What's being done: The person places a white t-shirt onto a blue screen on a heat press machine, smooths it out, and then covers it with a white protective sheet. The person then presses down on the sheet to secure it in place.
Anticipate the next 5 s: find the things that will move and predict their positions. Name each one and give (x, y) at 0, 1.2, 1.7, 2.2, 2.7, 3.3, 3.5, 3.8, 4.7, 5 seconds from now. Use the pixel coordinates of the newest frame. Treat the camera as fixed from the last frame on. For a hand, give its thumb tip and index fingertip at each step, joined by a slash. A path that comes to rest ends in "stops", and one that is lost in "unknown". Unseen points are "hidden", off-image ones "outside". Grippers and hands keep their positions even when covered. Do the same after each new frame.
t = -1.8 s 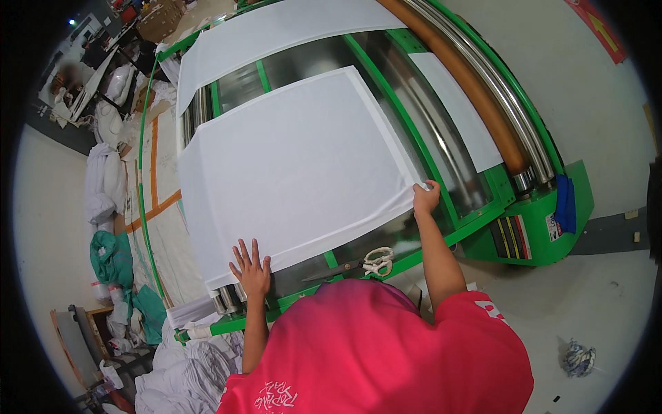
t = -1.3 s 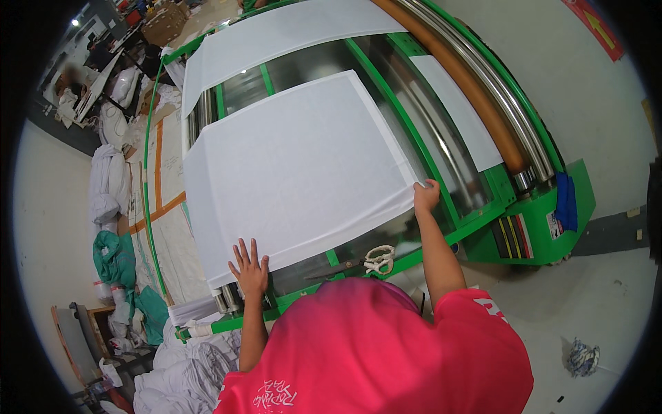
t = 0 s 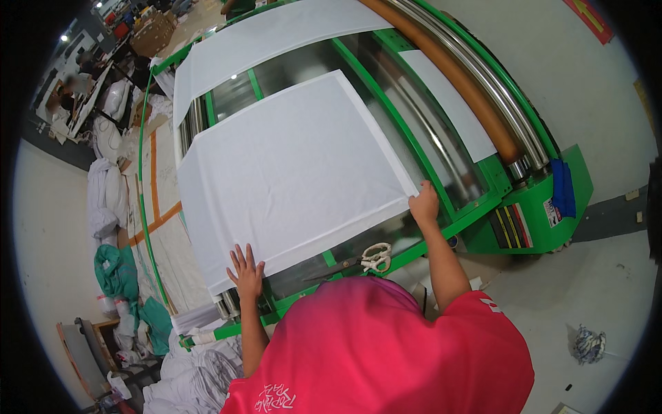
right hand: (414, 196)/(421, 184) (388, 197)/(397, 178) (388, 197)/(396, 178) (419, 199)/(424, 195) (406, 176)/(412, 173) (344, 80)/(349, 80) (344, 80)/(347, 81) (351, 77)/(354, 77) (327, 121)/(332, 104) (360, 190)/(367, 166)

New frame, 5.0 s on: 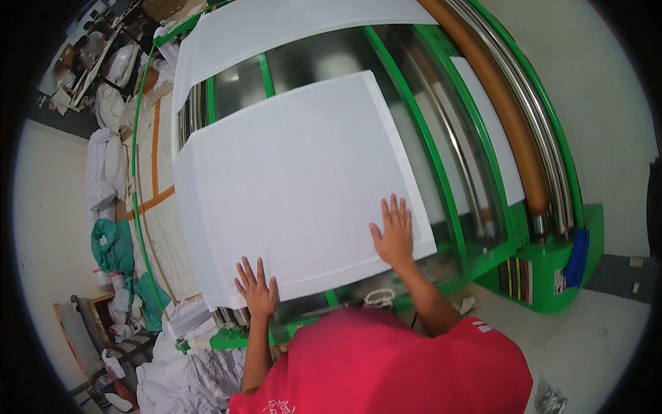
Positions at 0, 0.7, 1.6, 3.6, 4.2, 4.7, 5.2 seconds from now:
white fabric sheet: (298, 189) (300, 189) (294, 184) (335, 186) (352, 177) stops
right hand: (373, 224)/(385, 198) (372, 191)/(385, 166) (349, 106)/(364, 87) (413, 188)/(422, 165) (434, 178)/(442, 156) unknown

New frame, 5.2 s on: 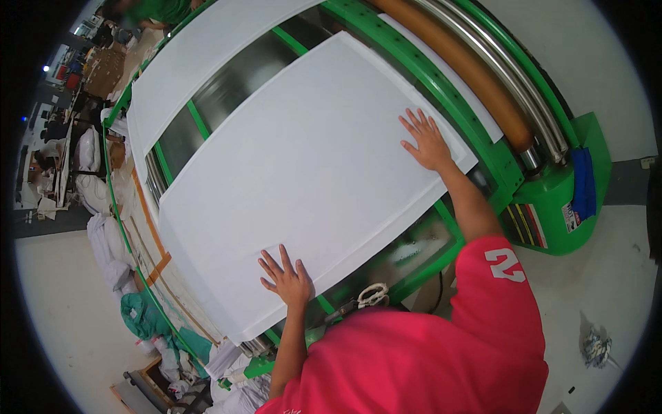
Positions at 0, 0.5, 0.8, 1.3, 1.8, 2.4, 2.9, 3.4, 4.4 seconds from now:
white fabric sheet: (309, 181) (309, 186) (308, 188) (284, 192) (262, 217) (264, 217) (260, 203) (255, 214) (277, 203)
left hand: (298, 262)/(281, 247) (291, 263)/(280, 245) (291, 263)/(279, 245) (246, 290)/(227, 286) (233, 316)/(228, 316) (227, 323)/(227, 326) (167, 238)/(168, 239) (161, 242)/(161, 240) (244, 336)/(245, 339)
right hand: (405, 141)/(403, 117) (465, 153)/(471, 151) (459, 151)/(467, 144) (430, 157)/(437, 135) (441, 147)/(445, 128) (449, 143)/(453, 124) (461, 151)/(464, 132) (460, 152)/(461, 131) (432, 149)/(439, 129)

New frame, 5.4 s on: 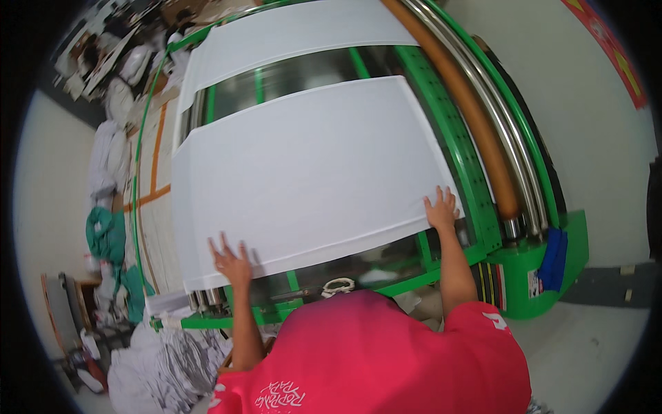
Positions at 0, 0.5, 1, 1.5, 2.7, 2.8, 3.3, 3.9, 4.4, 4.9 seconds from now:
white fabric sheet: (307, 176) (332, 173) (335, 170) (351, 167) (368, 167) (372, 165) (371, 163) (374, 164) (374, 164) (375, 155)
left hand: (241, 245)/(221, 235) (288, 236)/(275, 224) (273, 233)/(259, 221) (282, 228)/(268, 215) unknown
right hand: (427, 200)/(441, 188) (451, 199)/(461, 194) (452, 199)/(454, 199) (464, 197)/(467, 197) (462, 188)/(476, 178) (458, 186)/(471, 174) (436, 166)/(445, 151) (438, 166)/(446, 151) (440, 166)/(448, 150) (430, 119)/(441, 108)

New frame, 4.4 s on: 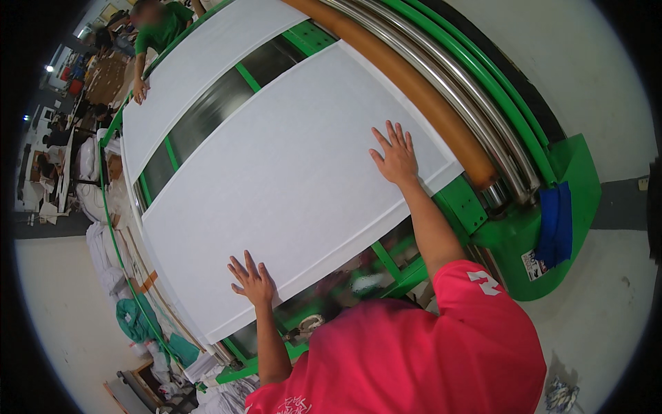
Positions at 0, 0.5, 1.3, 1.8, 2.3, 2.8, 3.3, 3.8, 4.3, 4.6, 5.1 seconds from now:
white fabric sheet: (298, 186) (295, 176) (295, 166) (297, 181) (293, 186) hidden hidden hidden hidden hidden hidden
right hand: (373, 150)/(375, 127) (342, 99)/(350, 79) (324, 65)/(331, 48) (379, 174)/(388, 149) unknown

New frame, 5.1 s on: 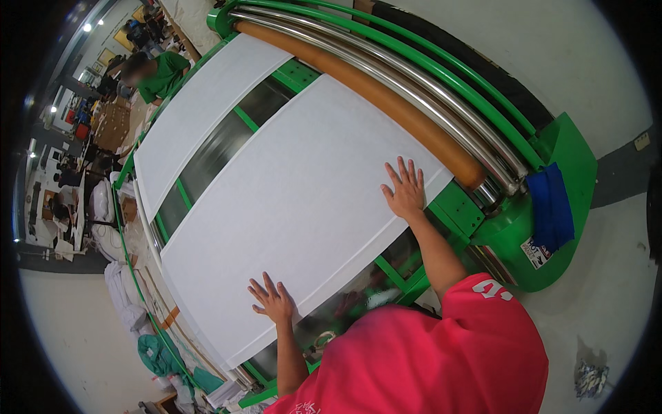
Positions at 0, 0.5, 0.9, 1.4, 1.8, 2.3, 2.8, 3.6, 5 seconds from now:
white fabric sheet: hidden (299, 215) (299, 214) (300, 214) (300, 214) (301, 213) (300, 213) (299, 214) (271, 235)

